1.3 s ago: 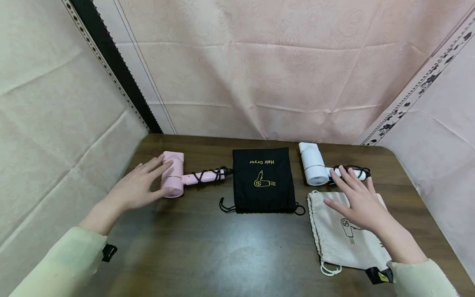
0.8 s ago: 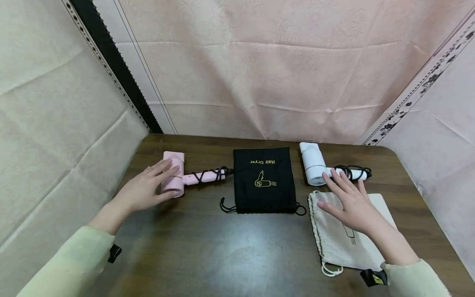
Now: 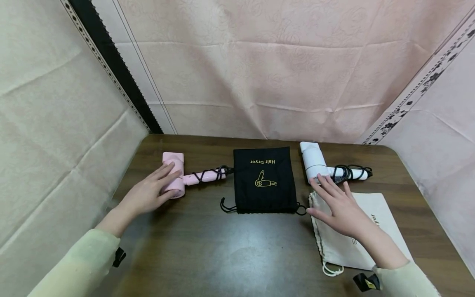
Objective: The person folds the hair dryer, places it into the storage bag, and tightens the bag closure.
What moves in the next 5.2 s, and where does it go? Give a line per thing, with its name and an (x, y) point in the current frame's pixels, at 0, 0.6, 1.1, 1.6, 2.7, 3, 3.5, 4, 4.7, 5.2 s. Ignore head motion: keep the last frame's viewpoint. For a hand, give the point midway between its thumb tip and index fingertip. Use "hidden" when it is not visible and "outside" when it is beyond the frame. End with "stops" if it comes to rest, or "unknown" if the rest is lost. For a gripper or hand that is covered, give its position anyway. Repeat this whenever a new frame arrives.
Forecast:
pink folding hair dryer: (181, 177) (182, 181) (186, 184) (192, 186) (195, 189) (195, 189) (200, 190) (202, 190) (204, 189) (206, 189)
left hand: (177, 182) (184, 184) (192, 185) (200, 186) (184, 191) (188, 191) (194, 194) (195, 195) (199, 196) (199, 196)

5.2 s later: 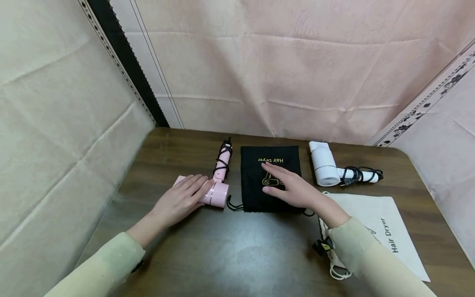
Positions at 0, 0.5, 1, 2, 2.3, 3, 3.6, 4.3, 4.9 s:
pink folding hair dryer: (213, 186) (223, 186) (237, 191) (246, 195) (248, 196) (247, 198) (244, 196) (246, 197) (249, 198)
left hand: (206, 193) (217, 192) (230, 195) (237, 202) (238, 202) (237, 205) (234, 204) (235, 204) (239, 206)
right hand: (262, 176) (261, 167) (260, 155) (267, 147) (264, 148) (261, 148) (257, 149) (255, 151) (254, 152)

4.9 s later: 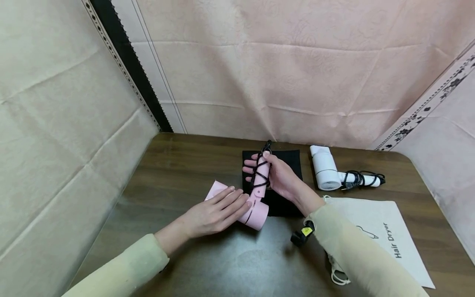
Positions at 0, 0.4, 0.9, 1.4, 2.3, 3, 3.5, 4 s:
left hand: (240, 208) (242, 208) (245, 207) (248, 209) (247, 207) (248, 210) stops
right hand: (255, 155) (256, 155) (258, 155) (252, 163) (260, 157) (256, 159) (258, 169) (256, 169)

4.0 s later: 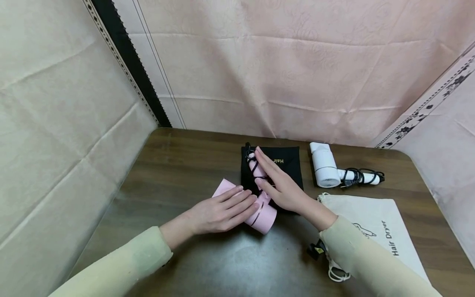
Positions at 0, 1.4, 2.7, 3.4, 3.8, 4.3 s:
right hand: (255, 166) (252, 163) (245, 159) (243, 163) (241, 166) (239, 171)

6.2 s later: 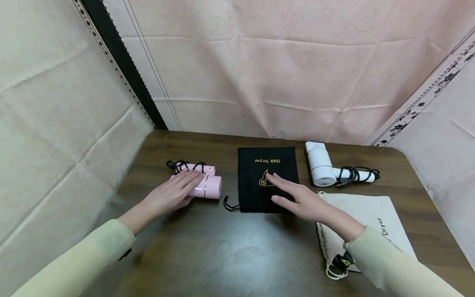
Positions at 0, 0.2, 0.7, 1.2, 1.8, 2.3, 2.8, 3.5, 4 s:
left hand: (195, 187) (194, 188) (193, 190) (197, 183) (208, 188) (209, 195) (211, 196) (208, 192) (209, 189)
right hand: (269, 187) (269, 187) (272, 188) (275, 187) (272, 202) (273, 207) (270, 207) (271, 188) (270, 172)

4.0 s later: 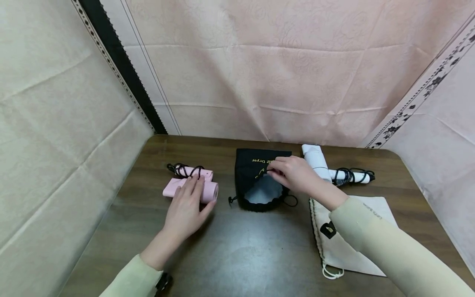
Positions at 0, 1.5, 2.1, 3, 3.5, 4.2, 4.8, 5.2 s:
left hand: (208, 190) (199, 195) (188, 198) (195, 187) (195, 189) (192, 186) stops

